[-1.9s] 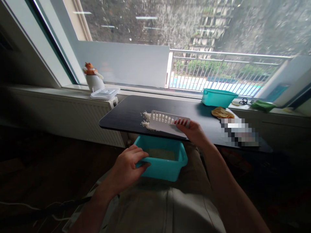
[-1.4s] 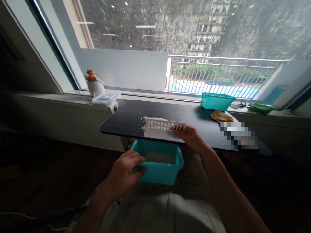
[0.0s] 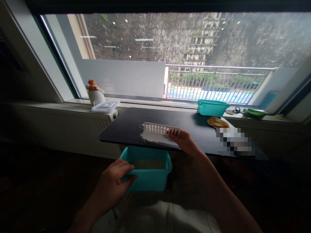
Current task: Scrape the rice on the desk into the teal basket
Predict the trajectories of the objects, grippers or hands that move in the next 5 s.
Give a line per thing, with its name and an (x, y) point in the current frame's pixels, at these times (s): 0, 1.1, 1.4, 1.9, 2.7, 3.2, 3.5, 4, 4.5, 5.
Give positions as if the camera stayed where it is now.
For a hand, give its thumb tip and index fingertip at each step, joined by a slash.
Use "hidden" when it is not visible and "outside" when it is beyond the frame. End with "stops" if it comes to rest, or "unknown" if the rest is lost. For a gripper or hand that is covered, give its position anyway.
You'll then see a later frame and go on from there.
teal plastic basket: (146, 168) (167, 173) (169, 174) (169, 174) (165, 173) (164, 174) (163, 173) (162, 172) (158, 171) (147, 169)
white slotted plastic scraper: (162, 134) (193, 134) (192, 140) (196, 144) (192, 144) (192, 140) (188, 142) (185, 143) (177, 138) (171, 138)
pile of white rice: (144, 132) (158, 131) (158, 131) (159, 131) (159, 131) (158, 131) (158, 131) (158, 131) (158, 131) (150, 131)
left hand: (135, 174)/(135, 172) (154, 178)/(155, 177) (157, 177)/(157, 177) (156, 177)/(157, 176) (154, 176)/(154, 176) (153, 177)/(153, 176) (151, 177)/(152, 176) (150, 176)/(151, 174) (146, 176)/(147, 175) (137, 175)/(137, 171)
right hand: (168, 134)/(166, 133) (199, 136)/(197, 135) (201, 143)/(198, 141) (206, 147)/(202, 145) (202, 148)/(198, 146) (200, 143)/(197, 141) (197, 145)/(193, 144) (194, 145)/(191, 144) (185, 140)/(181, 139) (179, 139)/(176, 138)

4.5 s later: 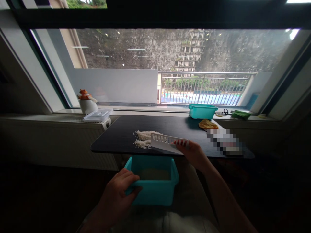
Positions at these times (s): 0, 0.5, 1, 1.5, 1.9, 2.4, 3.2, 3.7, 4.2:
teal plastic basket: (151, 179) (141, 178) (137, 178) (136, 178) (136, 178) (134, 178) (130, 178) (133, 177) (140, 178)
white slotted plastic scraper: (169, 144) (164, 144) (158, 143) (153, 143) (157, 147) (153, 147) (151, 141) (152, 140) (157, 143)
pile of white rice: (145, 138) (141, 139) (136, 138) (139, 135) (144, 136) (144, 136) (132, 137) (134, 142) (137, 142)
left hand: (140, 186)/(140, 185) (130, 186)/(130, 181) (125, 186)/(125, 183) (124, 186)/(125, 183) (124, 186)/(124, 183) (121, 187)/(122, 184) (119, 186)/(120, 181) (121, 185)/(122, 181) (130, 184)/(130, 181)
right hand: (176, 145)/(173, 144) (171, 144)/(169, 144) (165, 143)/(162, 143) (160, 144)/(158, 144) (165, 148)/(162, 147) (160, 147)/(157, 147) (158, 142)/(155, 142) (157, 140)/(155, 140) (165, 144)/(162, 143)

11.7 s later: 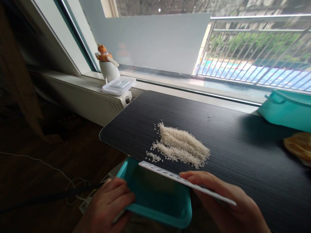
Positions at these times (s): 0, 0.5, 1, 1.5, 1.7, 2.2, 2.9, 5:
teal plastic basket: (155, 193) (155, 193) (155, 193) (153, 191) (152, 190) (152, 190) (165, 199) (178, 210)
white slotted plastic scraper: (186, 183) (186, 181) (193, 173) (183, 175) (184, 169) (194, 174) (202, 178) hidden
left hand: (126, 202)/(136, 202) (126, 201)/(137, 201) (126, 201)/(137, 202) (124, 200)/(135, 202) (124, 199)/(134, 199) (125, 200)/(134, 201) (136, 205)/(145, 208) (149, 206)/(156, 209)
right hand: (198, 190)/(188, 178) (195, 191)/(186, 179) (201, 183)/(192, 176) (192, 182)/(183, 175) (192, 180)/(184, 171) (202, 184)/(194, 176) (209, 186)/(202, 178) unknown

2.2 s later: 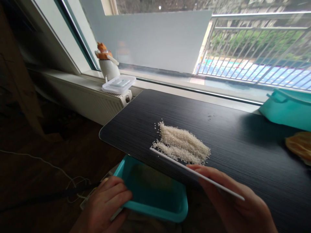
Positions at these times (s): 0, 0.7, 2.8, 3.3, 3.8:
teal plastic basket: (152, 189) (165, 198) (179, 209) (173, 204) (168, 200)
white slotted plastic scraper: (194, 173) (203, 178) hidden (218, 197) (206, 190)
left hand: (125, 199)/(134, 200) (136, 204)/(145, 207) (149, 205)/(156, 208) (145, 205)/(153, 207) (139, 206)/(150, 205)
right hand: (203, 184)/(194, 175) (210, 185)/(203, 177) unknown

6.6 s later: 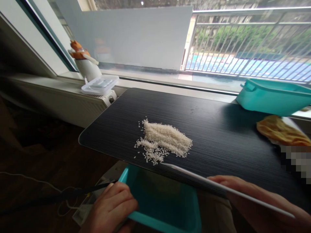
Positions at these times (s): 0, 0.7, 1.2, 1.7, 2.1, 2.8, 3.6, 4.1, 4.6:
teal plastic basket: (160, 201) (158, 198) (154, 195) (154, 196) (149, 192) (145, 189) (144, 188) (147, 190) (149, 197)
white slotted plastic scraper: hidden (194, 169) (192, 169) (187, 178) (175, 177) (174, 156) (155, 154) (162, 168) (161, 182)
left hand: (128, 207)/(140, 210) (127, 205)/(135, 209) (125, 205)/(133, 207) (124, 206)/(134, 205) (121, 202)/(130, 201) (116, 199)/(127, 198) (116, 199)/(126, 199) (119, 199)/(128, 199) (122, 201)/(131, 200)

